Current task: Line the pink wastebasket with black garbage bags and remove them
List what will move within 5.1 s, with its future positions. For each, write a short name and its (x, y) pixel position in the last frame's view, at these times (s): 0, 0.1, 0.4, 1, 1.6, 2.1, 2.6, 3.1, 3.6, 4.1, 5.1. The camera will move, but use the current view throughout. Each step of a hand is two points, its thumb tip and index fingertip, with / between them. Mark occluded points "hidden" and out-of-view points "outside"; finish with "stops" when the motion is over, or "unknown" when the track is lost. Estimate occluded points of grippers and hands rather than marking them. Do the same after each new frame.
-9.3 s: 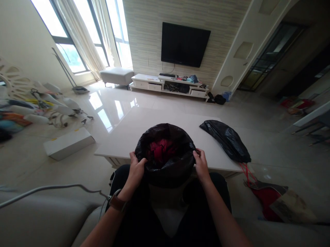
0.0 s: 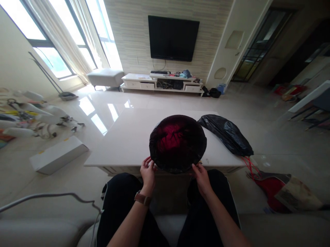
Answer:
left hand: (155, 158)/(151, 157) (154, 158)/(151, 157) (153, 157)/(151, 156) (154, 158)/(152, 157) (151, 151)/(148, 151) (148, 151)/(144, 153) (147, 151)/(143, 152) (148, 152)/(142, 152) (149, 152)/(141, 152) (147, 152)/(141, 152) (150, 141)/(148, 142)

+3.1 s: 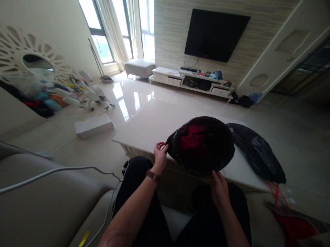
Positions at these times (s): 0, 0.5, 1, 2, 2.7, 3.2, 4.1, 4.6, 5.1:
left hand: (169, 144)/(163, 143) (170, 145)/(162, 143) (167, 144)/(162, 143) (173, 135)/(170, 135) (173, 139)/(170, 138) (171, 138)/(168, 139) (171, 140)/(170, 139) (172, 142)/(170, 142) (174, 141)/(168, 139)

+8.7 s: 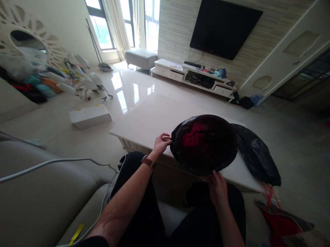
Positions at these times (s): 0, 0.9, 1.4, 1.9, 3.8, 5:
pink wastebasket: (201, 143) (202, 142) (201, 142) (200, 142) (197, 124) (197, 124)
black garbage bag liner: (203, 156) (204, 155) (203, 155) (201, 155) (194, 131) (194, 131)
right hand: (212, 170)/(212, 172) (212, 170)/(213, 172) (213, 169)/(212, 172) (213, 169)/(212, 171) (213, 171)/(208, 171) (259, 172)/(262, 176)

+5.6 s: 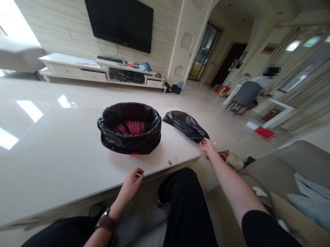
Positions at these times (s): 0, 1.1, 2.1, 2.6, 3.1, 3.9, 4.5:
black garbage bag with red drawstring: (188, 126) hidden (182, 124) (185, 123) (191, 125) (188, 128) (180, 126)
left hand: (144, 175)/(144, 175) (140, 174)/(141, 173) (152, 178)/(155, 174) (185, 152)/(188, 142) (171, 145)/(170, 141) (177, 156)/(180, 148) (173, 152)/(176, 150)

